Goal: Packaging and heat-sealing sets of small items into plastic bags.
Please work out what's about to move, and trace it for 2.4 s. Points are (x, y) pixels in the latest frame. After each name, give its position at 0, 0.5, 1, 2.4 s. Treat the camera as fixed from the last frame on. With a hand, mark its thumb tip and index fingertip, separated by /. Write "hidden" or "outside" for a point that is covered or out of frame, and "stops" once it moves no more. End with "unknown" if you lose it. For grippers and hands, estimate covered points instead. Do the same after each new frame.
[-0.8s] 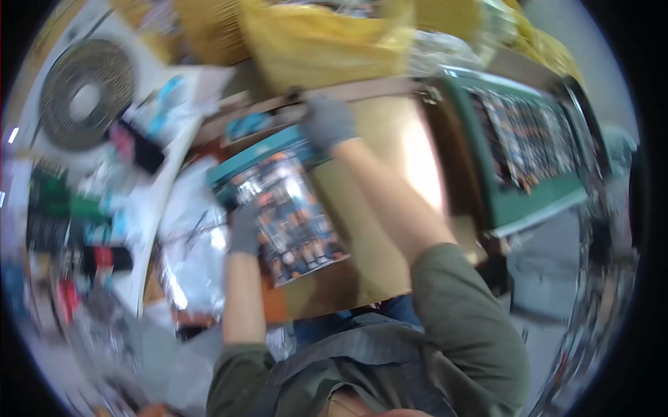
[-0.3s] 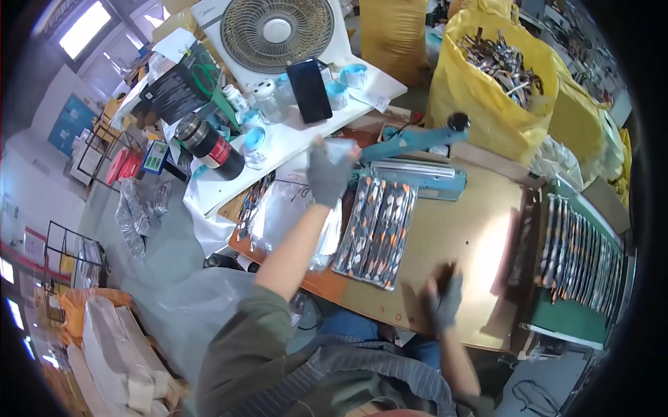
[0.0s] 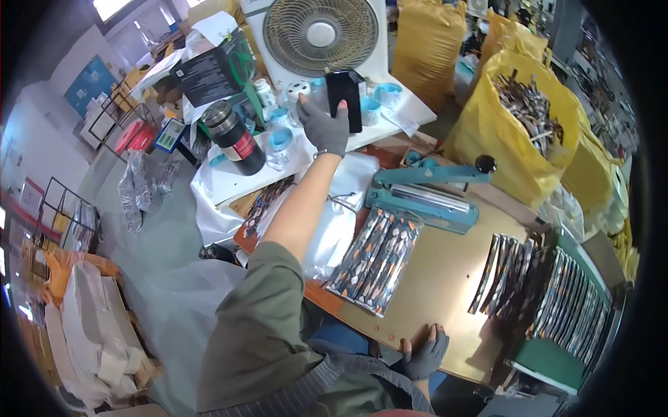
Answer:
black thermos with red label: (239, 145) (242, 137) (275, 203) outside
black and steel thermos lid: (218, 117) (225, 116) (252, 152) hidden
left hand: (340, 104)/(294, 95) (260, 128)/(220, 131) (278, 216)/(273, 171) unknown
right hand: (408, 343)/(436, 328) (411, 341)/(436, 329) (376, 364)/(467, 310) unknown

